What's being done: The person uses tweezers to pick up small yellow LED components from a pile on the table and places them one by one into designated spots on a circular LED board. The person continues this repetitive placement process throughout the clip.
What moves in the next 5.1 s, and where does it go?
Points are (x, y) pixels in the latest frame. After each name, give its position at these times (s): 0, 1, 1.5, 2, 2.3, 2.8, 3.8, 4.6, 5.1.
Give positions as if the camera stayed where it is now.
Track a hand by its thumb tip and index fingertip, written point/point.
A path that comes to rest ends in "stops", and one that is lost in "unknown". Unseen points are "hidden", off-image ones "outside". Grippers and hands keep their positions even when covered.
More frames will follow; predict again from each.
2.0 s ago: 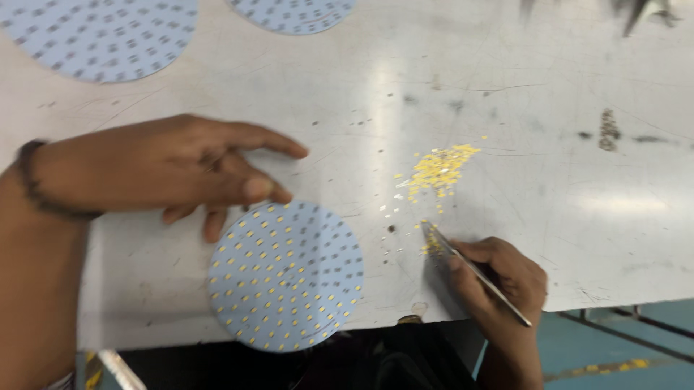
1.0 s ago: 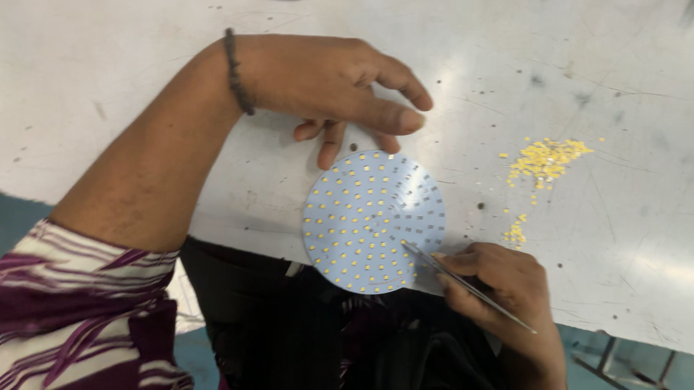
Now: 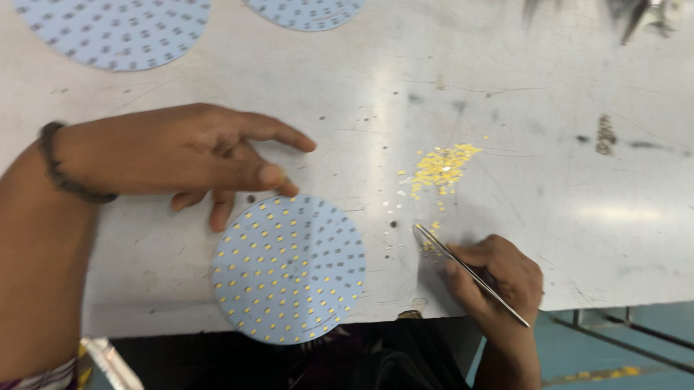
metal tweezers: (473, 275) (471, 305) (498, 272) (495, 273) (495, 273) (425, 317) (422, 348) (482, 291) (413, 340)
left hand: (290, 181)/(314, 144) (286, 183)/(310, 147) (307, 170)/(307, 140) (300, 175)/(303, 144) (299, 175)/(300, 144) (299, 175)/(320, 138) (299, 172)/(329, 140) (305, 158)/(334, 134) (303, 166)/(325, 139)
right hand: (444, 261)/(454, 256) (432, 275)/(438, 271) (476, 254)/(484, 249) (469, 254)/(479, 250) (470, 254)/(479, 251) (401, 305)/(409, 293) (395, 311)/(408, 307) (460, 273)/(475, 271) (389, 315)/(404, 313)

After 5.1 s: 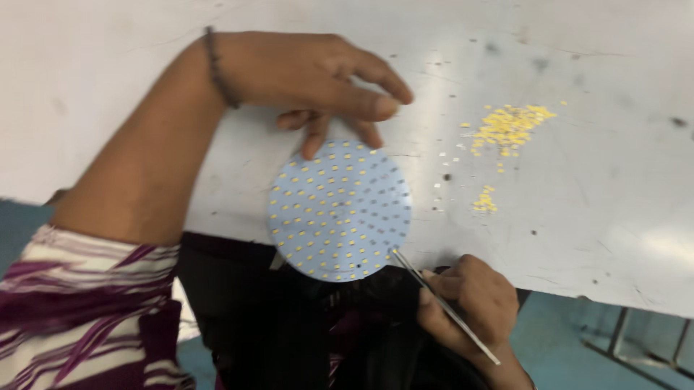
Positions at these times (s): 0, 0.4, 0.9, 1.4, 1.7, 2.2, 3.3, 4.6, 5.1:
metal tweezers: (447, 308) (417, 298) (518, 277) (509, 274) (506, 268) (491, 255) (427, 256) (519, 252) (459, 269)
left hand: (381, 110)/(395, 95) (384, 115)/(390, 95) (379, 105)/(401, 94) (379, 108)/(400, 96) (377, 110)/(401, 96) (378, 112)/(398, 96) (384, 120)/(394, 98) (400, 135)/(399, 103) (396, 133)/(406, 110)
right hand: (426, 280)/(441, 281) (391, 275)/(405, 272) (487, 246)/(497, 246) (483, 251)/(495, 249) (483, 241)/(493, 240) (472, 235)/(485, 228) (397, 251)/(399, 233) (496, 230)/(504, 224) (431, 260)/(437, 245)

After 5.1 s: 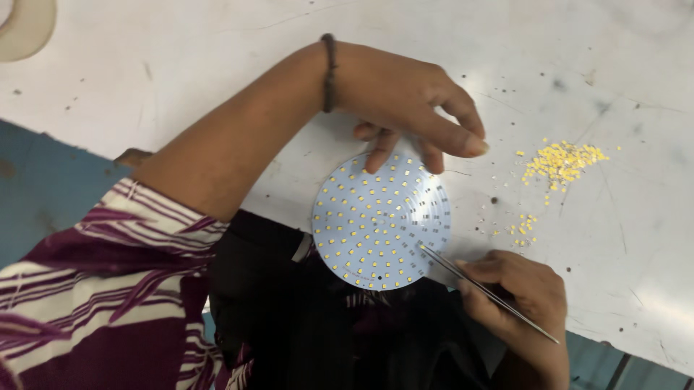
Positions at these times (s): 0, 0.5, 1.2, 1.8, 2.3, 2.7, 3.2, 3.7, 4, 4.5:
metal tweezers: (490, 294) (476, 261) (573, 282) (558, 248) (554, 253) (489, 284) (485, 267) stops
left hand: (470, 154)/(465, 137) (472, 163)/(461, 150) (472, 164)/(466, 145) (467, 161)/(458, 153) (470, 160)/(466, 144) (473, 156)/(467, 143) (473, 158)/(466, 143) (475, 161)/(469, 145) stops
right hand: (462, 281)/(470, 268) (451, 263)/(444, 242) (548, 258)/(553, 252) (533, 225)/(548, 223) (533, 234)/(541, 230) (457, 273)/(469, 265) (456, 263)/(460, 251) (451, 262)/(458, 249) stops

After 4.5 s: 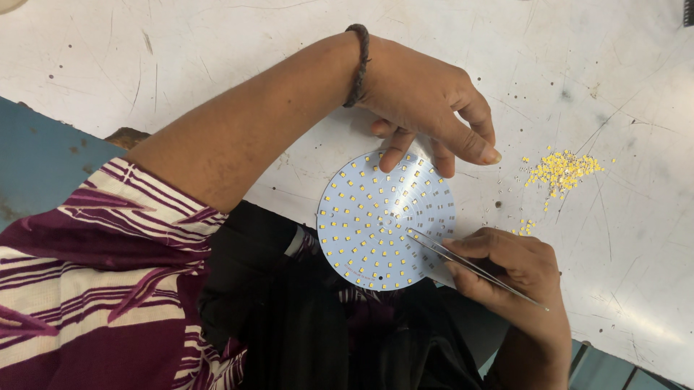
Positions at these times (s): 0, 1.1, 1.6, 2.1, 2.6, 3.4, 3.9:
metal tweezers: (479, 270) (498, 275) (583, 281) (565, 342) (476, 355) (509, 385) (529, 329)
left hand: (489, 166)/(475, 151) (485, 162)/(472, 143) (456, 162)/(458, 138) (545, 306)/(538, 290) (442, 349)/(439, 341) (447, 367)/(435, 353) (308, 274)/(324, 260)
right hand: (450, 267)/(453, 249) (465, 261)/(474, 250) (569, 265)/(568, 258) (539, 334)/(552, 322) (474, 349)/(441, 341) outside/(485, 363) (524, 335)/(510, 291)

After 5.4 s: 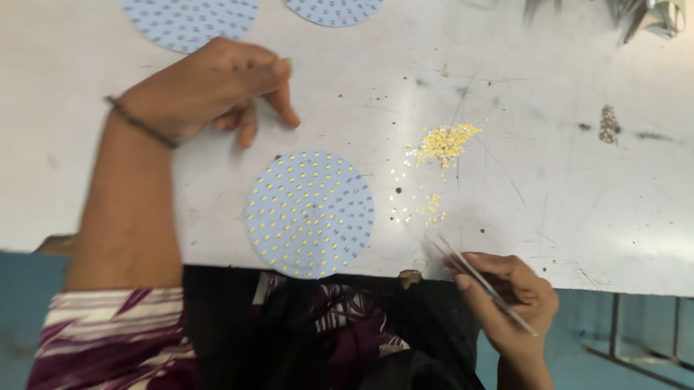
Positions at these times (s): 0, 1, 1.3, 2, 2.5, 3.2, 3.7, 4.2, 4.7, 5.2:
metal tweezers: (486, 286) (466, 278) (464, 279) (415, 323) (422, 317) (479, 266) (403, 317) (408, 314) (480, 284) (430, 296)
left hand: (281, 70)/(276, 106) (301, 106)/(304, 138) (298, 106)/(305, 135) (293, 117)/(295, 134) (294, 113)/(301, 134) (298, 118)/(302, 137) (300, 125)/(297, 133) (298, 118)/(301, 134) (287, 120)/(294, 134) (297, 118)/(297, 132)
right hand: (465, 275)/(470, 259) (444, 258)/(461, 260) (442, 260)/(456, 258) (393, 300)/(409, 302) (404, 291)/(418, 287) (458, 249)/(470, 246) (380, 296)/(394, 291) (392, 295)/(404, 286) (462, 261)/(476, 264) (407, 275)/(420, 271)

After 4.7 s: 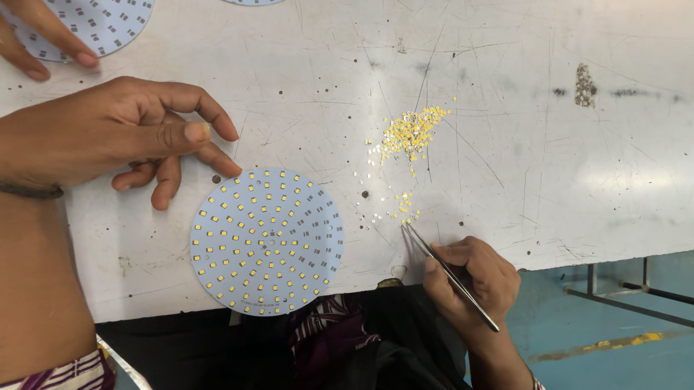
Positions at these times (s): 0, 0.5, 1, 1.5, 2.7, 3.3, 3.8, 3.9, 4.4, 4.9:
metal tweezers: (452, 277) (401, 302) (371, 312) (453, 264) (363, 300) (445, 273) (449, 253) (451, 253) (447, 252) (506, 225)
left hand: (204, 130)/(222, 142) (204, 134)/(218, 143) (202, 144)/(215, 151) (217, 128)/(233, 143) (208, 139)/(222, 145) (214, 131)/(227, 141) (220, 130)/(227, 135) (219, 131)/(225, 136) (214, 134)/(222, 137) (222, 129)/(223, 136)
right hand: (431, 256)/(446, 257) (374, 282)/(388, 277) (341, 299)/(354, 288) (429, 245)/(441, 240) (336, 289)/(350, 282) (407, 252)/(416, 244) (429, 237)/(440, 232) (430, 237)/(441, 232) (426, 236)/(437, 232) (524, 227)/(512, 236)

